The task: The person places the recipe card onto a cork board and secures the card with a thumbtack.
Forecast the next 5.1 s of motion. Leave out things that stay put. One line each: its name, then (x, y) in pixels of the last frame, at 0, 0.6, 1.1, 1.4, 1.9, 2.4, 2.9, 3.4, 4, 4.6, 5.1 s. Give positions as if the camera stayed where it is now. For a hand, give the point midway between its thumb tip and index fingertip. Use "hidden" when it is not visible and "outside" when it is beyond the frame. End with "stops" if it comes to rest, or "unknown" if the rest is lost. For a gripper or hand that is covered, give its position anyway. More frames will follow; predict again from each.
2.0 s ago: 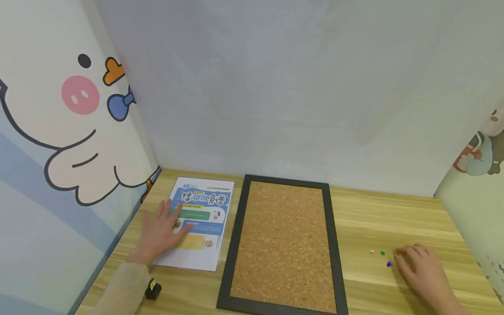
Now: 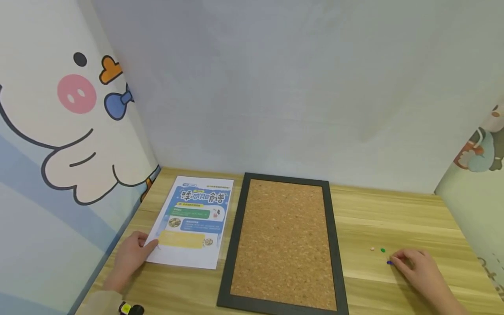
laminated recipe card: (191, 220) (190, 220) (187, 218) (186, 215) (185, 206) (204, 205) (232, 207) (259, 215) (276, 227) (281, 231) (283, 230)
left hand: (154, 235) (150, 232) (151, 231) (147, 230) (146, 226) (162, 227) (189, 228) (215, 232) (232, 239) (240, 243) (242, 243)

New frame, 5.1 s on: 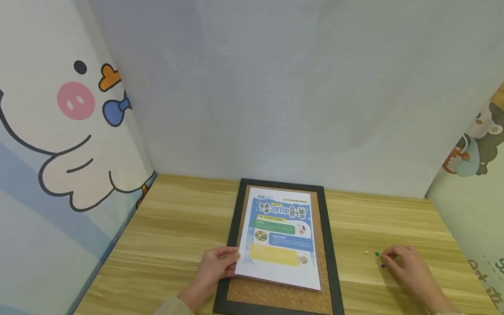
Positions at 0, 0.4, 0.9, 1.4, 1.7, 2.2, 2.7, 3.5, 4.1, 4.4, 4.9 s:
left hand: (238, 248) (240, 247) (242, 245) (243, 249) (246, 247) (245, 237) (246, 231) stops
right hand: (370, 253) (370, 253) (365, 247) (347, 238) (330, 231) (301, 214) (276, 199) (257, 194) (255, 189) stops

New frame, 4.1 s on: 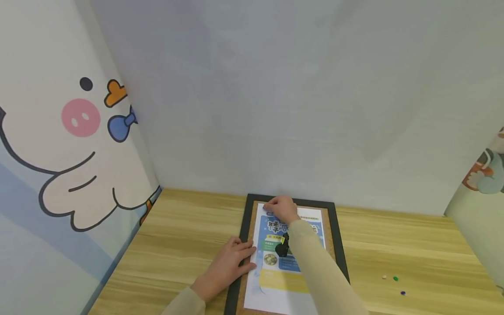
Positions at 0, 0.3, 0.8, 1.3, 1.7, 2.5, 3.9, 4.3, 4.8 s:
right hand: (263, 204) (263, 202) (262, 203) (262, 203) (262, 203) (261, 203) (265, 207) (266, 205) (279, 212)

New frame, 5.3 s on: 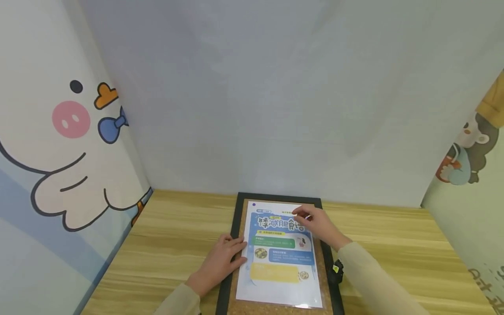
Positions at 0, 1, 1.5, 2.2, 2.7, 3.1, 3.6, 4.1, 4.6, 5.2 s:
right hand: (288, 213) (331, 230) (353, 244) (370, 257) (369, 258) (368, 257) (358, 248) (348, 238) (335, 230) (325, 223)

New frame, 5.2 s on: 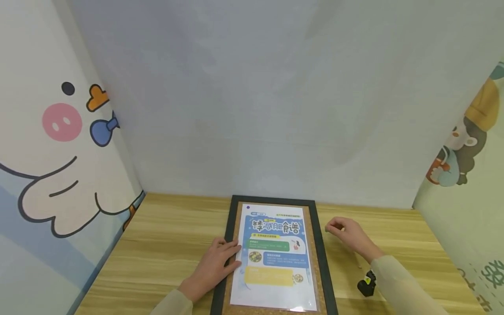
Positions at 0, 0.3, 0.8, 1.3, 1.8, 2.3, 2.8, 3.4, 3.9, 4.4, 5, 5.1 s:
right hand: (318, 225) (314, 220) (309, 213) (303, 209) (299, 207) stops

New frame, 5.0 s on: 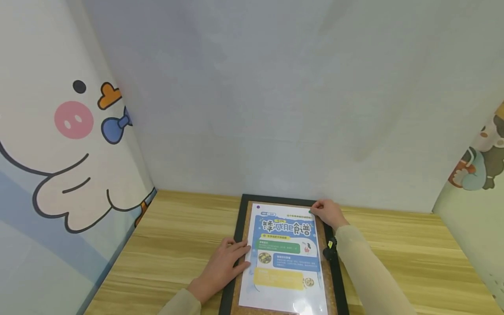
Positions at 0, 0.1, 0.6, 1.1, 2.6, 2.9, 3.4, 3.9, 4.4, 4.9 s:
right hand: (306, 208) (306, 208) (307, 207) (310, 209) (357, 245) (367, 259) (380, 271) (381, 275) stops

